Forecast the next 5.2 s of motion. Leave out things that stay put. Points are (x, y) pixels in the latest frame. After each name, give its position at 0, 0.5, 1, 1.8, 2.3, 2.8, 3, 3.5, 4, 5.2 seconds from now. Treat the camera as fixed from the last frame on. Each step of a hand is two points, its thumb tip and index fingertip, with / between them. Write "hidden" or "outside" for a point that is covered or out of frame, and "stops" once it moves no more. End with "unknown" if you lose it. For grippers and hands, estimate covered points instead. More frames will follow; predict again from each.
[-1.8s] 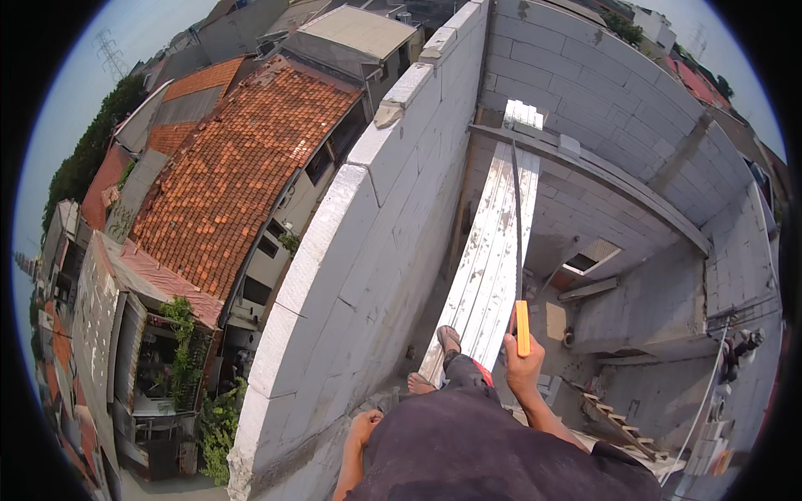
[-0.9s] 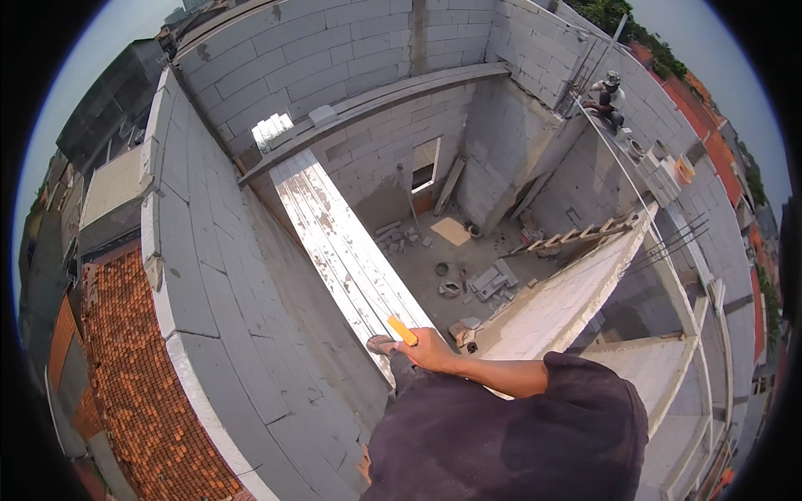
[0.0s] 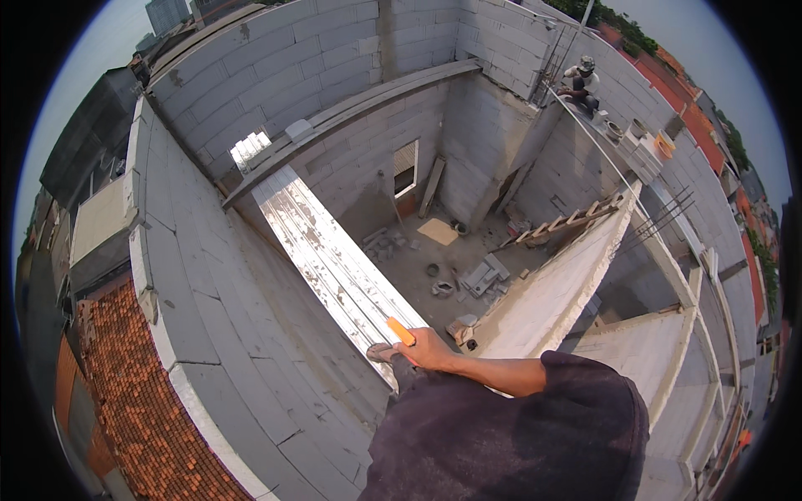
hand saw with orange handle: (378, 312) (386, 322) (387, 320) (362, 326) (332, 366) (343, 356) (338, 355) (349, 358) (353, 369) (356, 308)
black and yellow tape measure: hidden hidden hidden (344, 473) (362, 388) (356, 401) (356, 400) (363, 397) (370, 412) (333, 475)
left hand: (368, 447)/(361, 444) (363, 450)/(357, 448) (361, 463)/(356, 462) (347, 466)/(346, 466) (368, 403)/(353, 386) (347, 398)/(357, 386) (362, 401)/(352, 384) (377, 393)/(361, 381) (357, 397)/(372, 393) (338, 464)/(332, 471)
right hand: (394, 347)/(405, 345) (401, 354)/(411, 351) (399, 353)/(409, 351) (376, 355)/(392, 358) (357, 366)/(372, 381) (357, 376)/(379, 387) (354, 376)/(377, 383) (364, 379)/(378, 378) (364, 393)/(378, 393) (374, 341)/(380, 340)

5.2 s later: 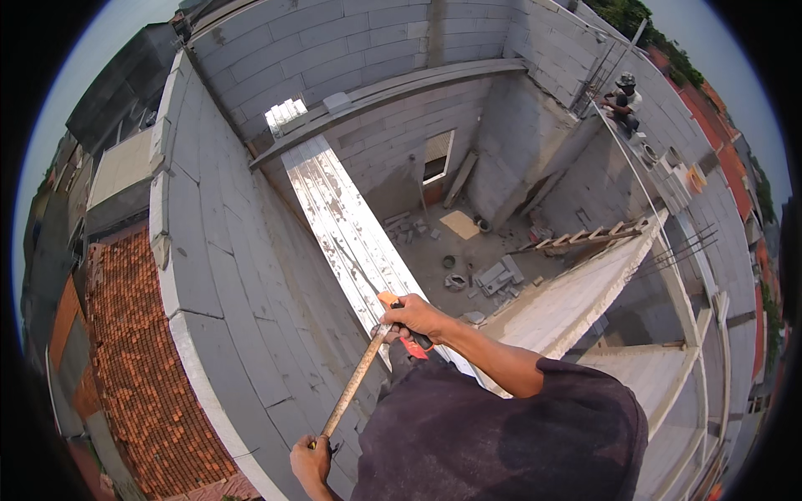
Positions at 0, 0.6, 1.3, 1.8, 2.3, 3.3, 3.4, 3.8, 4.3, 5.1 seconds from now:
hand saw with orange handle: (371, 283) (336, 315) (383, 315) (378, 319) (379, 317) (303, 415) (298, 417) stops
black and yellow tape measure: (316, 447) outside outside outside outside outside outside stops
left hand: (322, 437)/(315, 443) outside outside (176, 499)/(172, 500) outside outside outside outside stops
right hand: (383, 318)/(389, 318) (351, 316)/(361, 328) (388, 324)/(399, 334) (385, 327)/(397, 337) (386, 327)/(396, 336) (287, 442)/(291, 445) (280, 446)/(284, 448) (271, 445)/(277, 444) stops

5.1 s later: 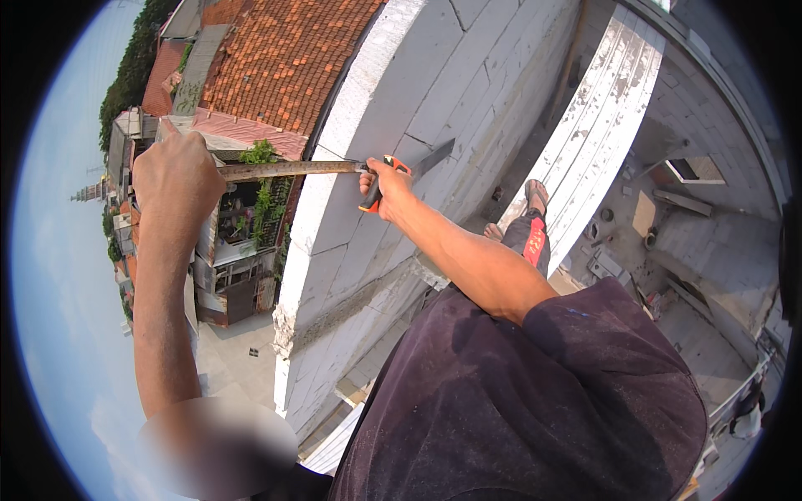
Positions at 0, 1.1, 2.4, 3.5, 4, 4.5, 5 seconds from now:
hand saw with orange handle: (419, 168) (416, 183) (412, 180) (584, 218) (562, 192) (581, 167) (574, 160)
black and yellow tape measure: (209, 174) (212, 215) (205, 212) (440, 291) (456, 269) (470, 260) (468, 271)
left hand: (191, 168)/(190, 163) (198, 209)/(195, 205) (195, 207)/(183, 209) (446, 289)/(449, 288) (458, 281)/(460, 272) (461, 242)/(468, 237) (474, 263)/(469, 257)
right hand: (369, 160)/(370, 168) (372, 175)/(372, 183) (361, 180)/(360, 186) (584, 186)/(575, 195) (574, 183)/(571, 194) (586, 162)/(588, 171) (583, 153)/(589, 163)

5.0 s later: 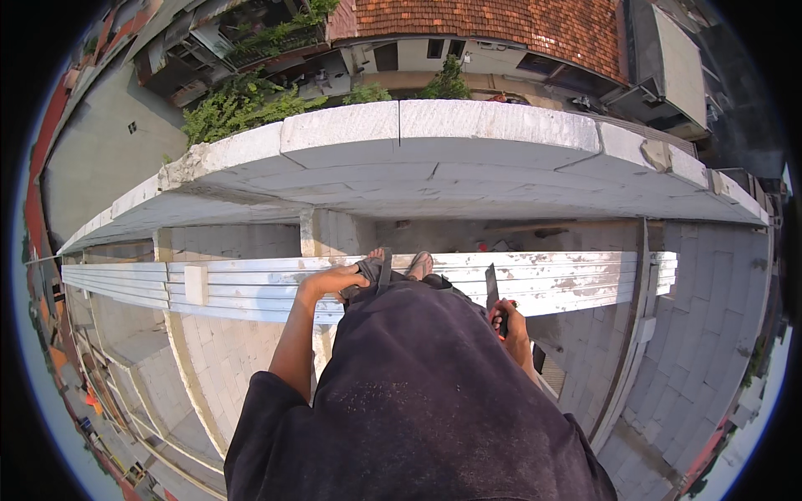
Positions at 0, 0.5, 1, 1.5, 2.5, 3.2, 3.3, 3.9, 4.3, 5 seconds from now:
hand saw with orange handle: (494, 296) (512, 298) (607, 307) (407, 177) (399, 206) (401, 202) (405, 219) (407, 227) (407, 233) (404, 187)
left hand: (369, 286)/(364, 271) (354, 276)/(355, 262) (328, 272)/(332, 264) (325, 256)/(326, 249) (389, 141)/(370, 98) stops
right hand: (503, 299)/(499, 308) (519, 314)/(512, 316) (540, 370)/(552, 361) (403, 272)/(431, 252) (398, 289)/(417, 272) (399, 280)/(416, 265) (402, 300)/(418, 285) (404, 303)/(419, 288) (405, 307)/(418, 295) (400, 264)/(414, 255)

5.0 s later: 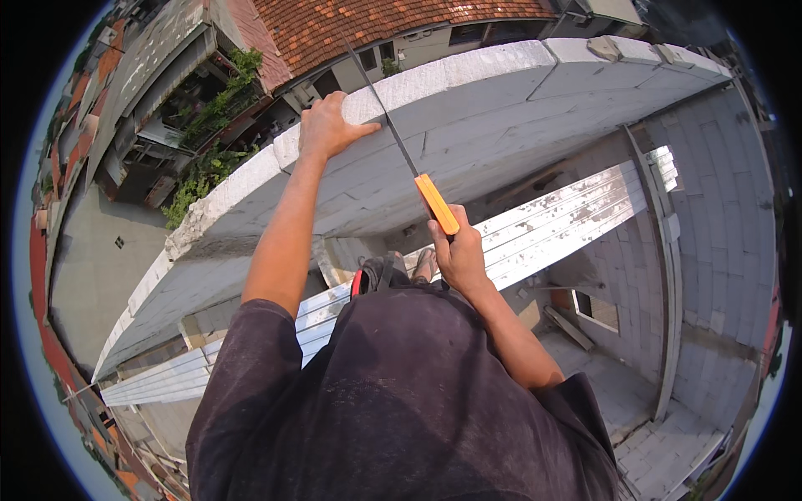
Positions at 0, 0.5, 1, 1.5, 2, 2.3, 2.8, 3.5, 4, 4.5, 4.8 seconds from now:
hand saw with orange handle: (406, 154) (399, 143) (397, 140) (397, 138) (389, 131) (416, 174) (420, 180) (390, 133) (392, 131) (404, 142) (394, 162)
left hand: (377, 128)/(342, 97) (378, 128)/(343, 99) (376, 127)/(342, 97) (375, 128)/(341, 98) (375, 128)/(339, 97) (376, 129)/(341, 99) (380, 126)/(346, 98) (374, 126)/(340, 97) (374, 125)/(341, 95) (356, 104)/(336, 96) (357, 104)/(335, 98)
right hand: (431, 225)/(440, 213) (425, 216)/(433, 214) (430, 213)/(441, 213) (424, 212)/(436, 211) (417, 195)/(427, 194) (442, 236)/(449, 227) (443, 244)/(451, 236) (416, 194)/(427, 188) (419, 191)/(429, 182) (442, 244)/(454, 212) (423, 243)/(431, 215)

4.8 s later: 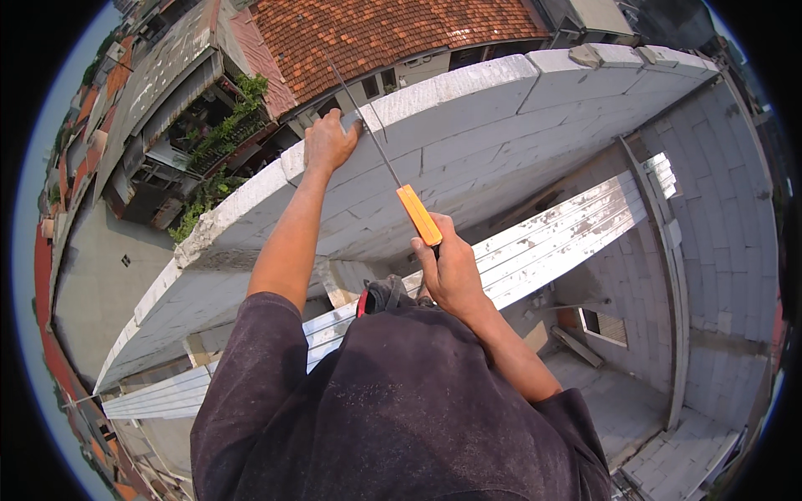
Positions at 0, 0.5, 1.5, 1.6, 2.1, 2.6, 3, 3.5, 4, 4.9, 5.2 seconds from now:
hand saw with orange handle: (390, 169) (397, 196) (391, 181) (375, 142) (370, 141) (368, 147) (369, 142) (369, 137) (377, 138) (378, 144) (400, 197)
left hand: (358, 123)/(338, 118) (359, 120)/(337, 119) (355, 121)/(336, 122) (352, 121)/(336, 120) stops
right hand: (418, 242)/(425, 217) (429, 284)/(433, 248) (418, 252)/(428, 226) (398, 214)/(409, 196) (396, 214)/(409, 201) (396, 224)/(408, 208) (389, 212)/(404, 199) (380, 201)/(398, 189) (376, 202)/(396, 194) (383, 211)/(403, 199) (416, 266)/(430, 246)

